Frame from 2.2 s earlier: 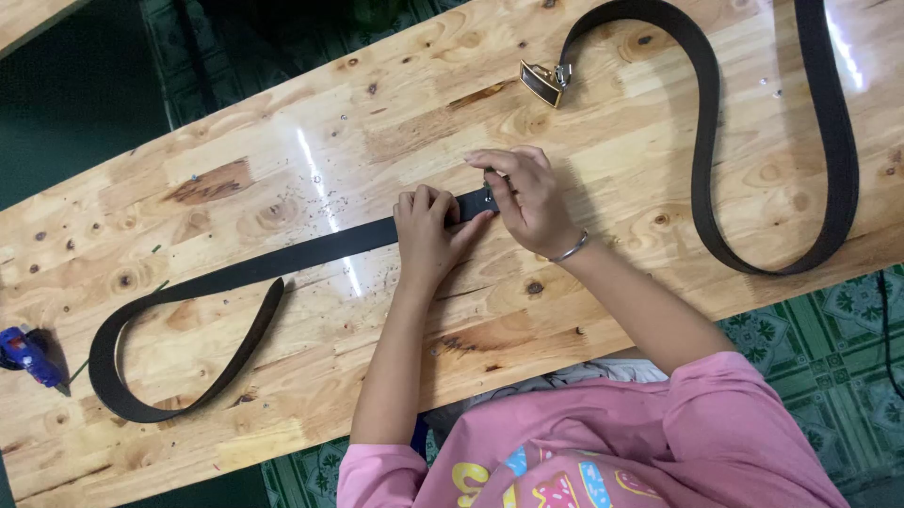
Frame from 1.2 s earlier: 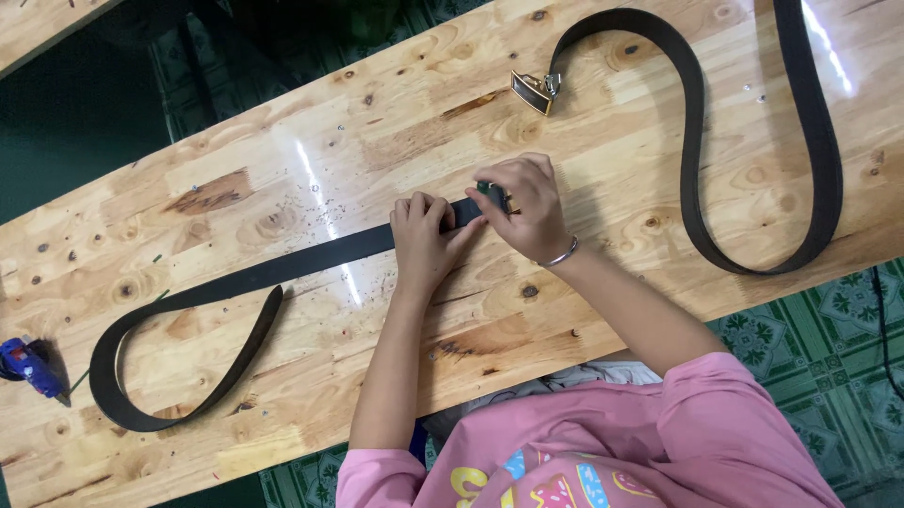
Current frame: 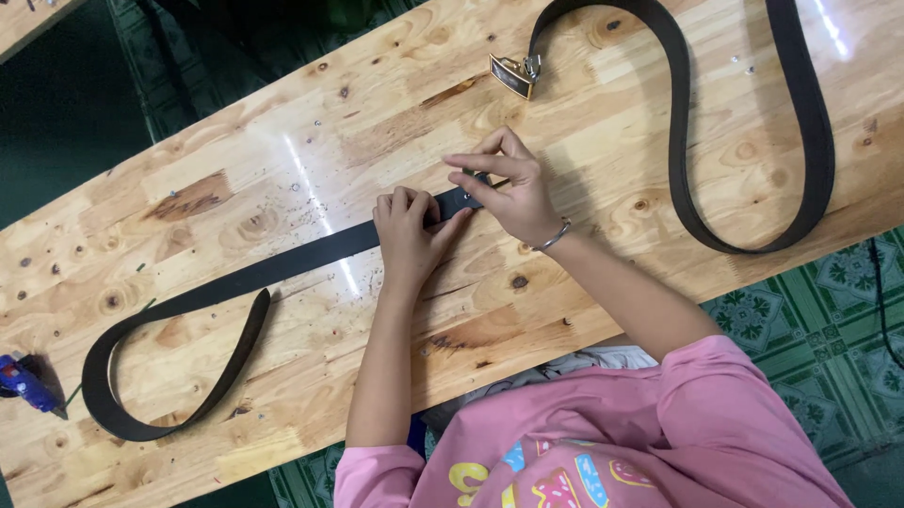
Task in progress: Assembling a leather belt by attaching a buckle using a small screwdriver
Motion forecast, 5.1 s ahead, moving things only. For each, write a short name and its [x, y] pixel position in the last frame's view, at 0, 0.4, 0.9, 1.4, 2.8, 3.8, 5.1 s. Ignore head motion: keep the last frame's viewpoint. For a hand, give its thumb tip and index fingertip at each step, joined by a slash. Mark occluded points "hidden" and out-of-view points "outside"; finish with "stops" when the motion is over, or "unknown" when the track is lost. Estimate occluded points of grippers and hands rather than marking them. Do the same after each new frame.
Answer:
right hand: [454, 175]/[450, 161] [453, 178]/[447, 160] [450, 186]/[456, 166] [458, 185]/[460, 177] [456, 179]/[453, 170] [453, 177]/[442, 162] [456, 177]/[454, 156]

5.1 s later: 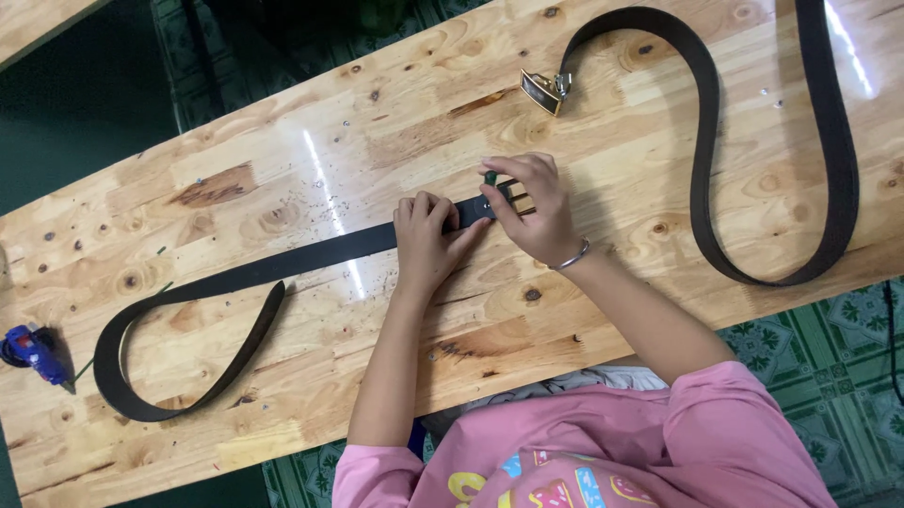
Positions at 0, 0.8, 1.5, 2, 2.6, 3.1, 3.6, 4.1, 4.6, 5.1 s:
black leather belt strap: [256, 272] [303, 265] [284, 268] [257, 272] [259, 273] [259, 273] [257, 275] [259, 272] stops
small green-handled screwdriver: [490, 179] [515, 198] [507, 197] [500, 178] [500, 193] [499, 179] [496, 184] [497, 185] [500, 178] [498, 175]
left hand: [485, 221]/[450, 226] [488, 222]/[456, 228] [492, 225]/[486, 211] [462, 215]/[465, 210] [416, 195]/[420, 187] [436, 198]/[434, 198] [472, 215]/[452, 225] [495, 224]/[477, 196] stops
right hand: [481, 186]/[482, 165] [495, 191]/[501, 183] [487, 196]/[487, 182] [496, 180]/[489, 168] [484, 191]/[479, 181] [491, 183]/[484, 170] [491, 184]/[479, 176] [489, 184]/[490, 174] [488, 180]/[486, 167] [487, 181]/[486, 160]

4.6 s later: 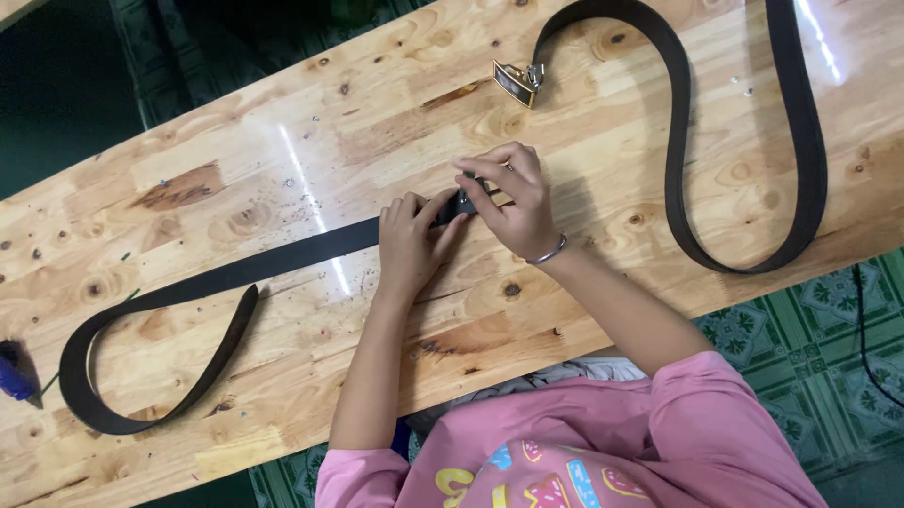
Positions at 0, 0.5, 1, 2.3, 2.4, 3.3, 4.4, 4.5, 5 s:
black leather belt strap: [232, 274] [230, 277] [228, 276] [233, 276] [234, 276] [248, 281] [247, 282] [239, 283] [235, 283]
small green-handled screwdriver: [470, 176] [469, 173] [474, 188] [476, 186] [478, 186] [542, 118] [500, 184] [509, 177] [521, 166]
left hand: [467, 216]/[453, 193] [465, 218]/[451, 193] [461, 217]/[448, 197] [466, 209]/[459, 202] [466, 207]/[461, 200] [432, 193]/[433, 191] [470, 223]/[447, 188] [466, 219]/[446, 191] [474, 228]/[451, 213]
right hand: [459, 178]/[456, 165] [458, 179]/[455, 158] [448, 191]/[448, 170] [458, 185]/[460, 170] [460, 183]/[455, 172] [527, 117]/[527, 91] [484, 221]/[473, 185] [493, 212]/[481, 177] [502, 194]/[482, 165]

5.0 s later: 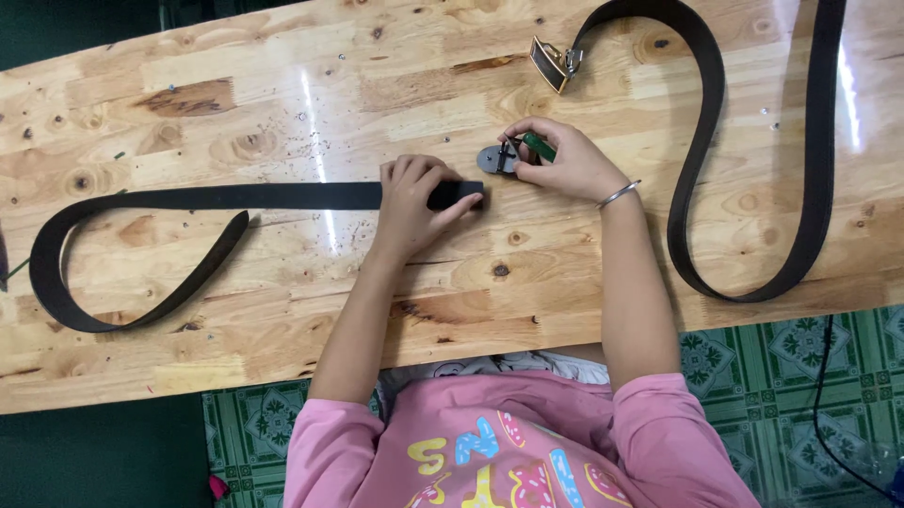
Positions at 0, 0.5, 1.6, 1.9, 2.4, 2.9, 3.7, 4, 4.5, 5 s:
small green-handled screwdriver: [538, 145] [535, 144] [518, 154] [515, 157] [510, 152] [523, 159] [535, 142] [526, 147] stops
metal pin buckle with black leather tab: [506, 158] [505, 159] [494, 166] [494, 174] [490, 164] [502, 179] [519, 180] [513, 187] [508, 191] [510, 194]
left hand: [477, 197]/[458, 177] [473, 174]/[477, 158] [471, 180]/[473, 173] [473, 183]/[473, 179] [468, 179]/[468, 173] [472, 182]/[474, 181] [475, 201]/[464, 169] [483, 203]/[472, 172] stops
right hand: [512, 169]/[499, 136] [508, 162]/[496, 133] [488, 180]/[477, 143] [485, 199]/[474, 151] [481, 192]/[481, 139] [496, 181]/[485, 150] [497, 171]/[503, 156] [490, 177]/[498, 166] [486, 179]/[491, 169] [488, 186]/[489, 169]

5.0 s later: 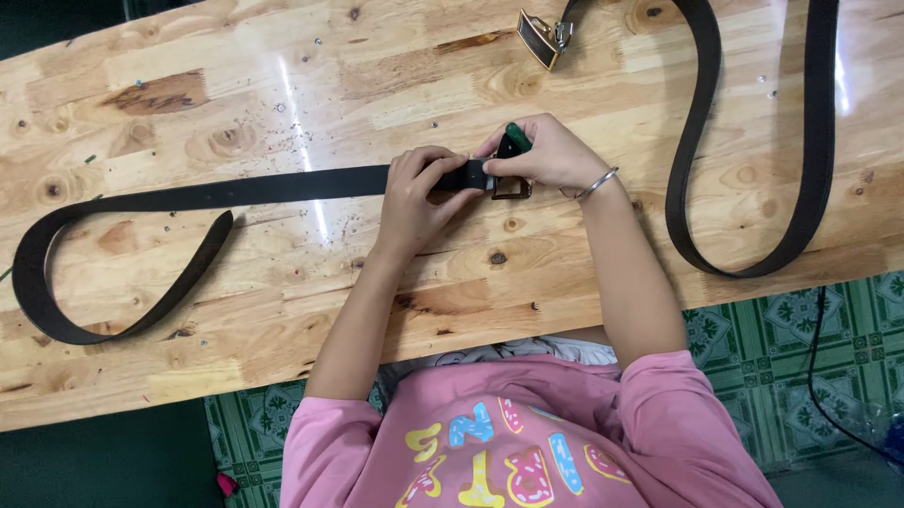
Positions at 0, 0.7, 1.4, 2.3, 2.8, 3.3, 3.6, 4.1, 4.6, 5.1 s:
small green-handled screwdriver: [517, 137] [504, 154] [518, 147] [503, 154] [504, 152] [505, 161] [510, 168] [502, 166] [505, 148] [513, 138]
left hand: [475, 191]/[466, 155] [469, 187]/[473, 165] [469, 177]/[475, 160] [463, 172]/[474, 157] [467, 179]/[474, 160] [467, 183]/[471, 147] [469, 189]/[471, 151] [474, 180]/[476, 161] [471, 175]/[475, 162] [478, 186]/[473, 178]
right hand: [482, 173]/[481, 155] [479, 189]/[470, 156] [485, 180]/[478, 162] [474, 175]/[472, 164] [476, 175]/[474, 164] [480, 192]/[479, 163] [482, 198]/[480, 180] [486, 182]/[485, 169] [487, 176]/[488, 154] [480, 162]/[491, 143]

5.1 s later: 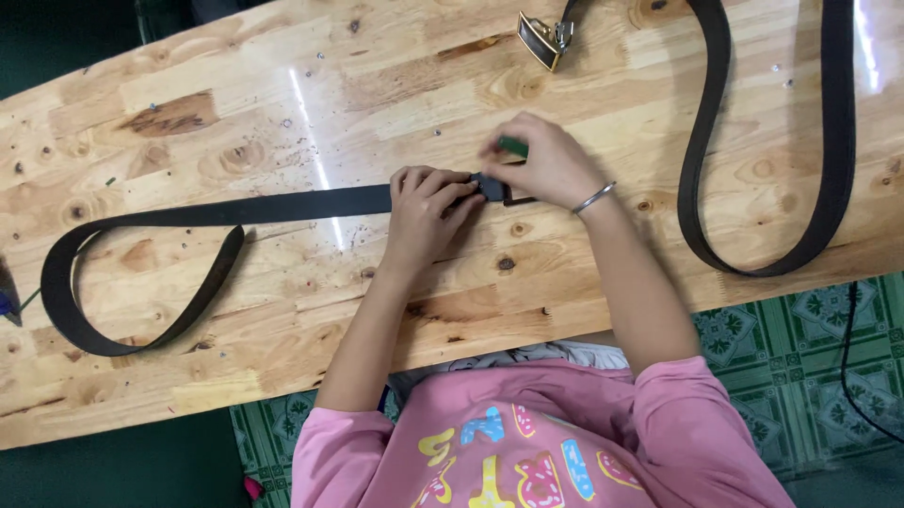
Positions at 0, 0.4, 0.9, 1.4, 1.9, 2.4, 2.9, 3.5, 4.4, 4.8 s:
black leather belt strap: [230, 212] [224, 215] [217, 224] [221, 219] stops
small green-handled screwdriver: [513, 145] [449, 127] [466, 124] [509, 148] [511, 152] [505, 159] [500, 159] [491, 158] [507, 143] [492, 150]
tiny silver screw: [436, 131] [446, 136] [460, 143] [475, 151] [474, 167] hidden hidden hidden hidden hidden
right hand: [481, 171]/[491, 151] [431, 134]/[436, 133] [447, 130]/[446, 122] [478, 157]/[475, 146] [489, 170]/[484, 154] [485, 174]/[480, 162] [480, 175]/[479, 159] [474, 171]/[479, 157] [485, 152]/[480, 142] [477, 157]/[471, 149]

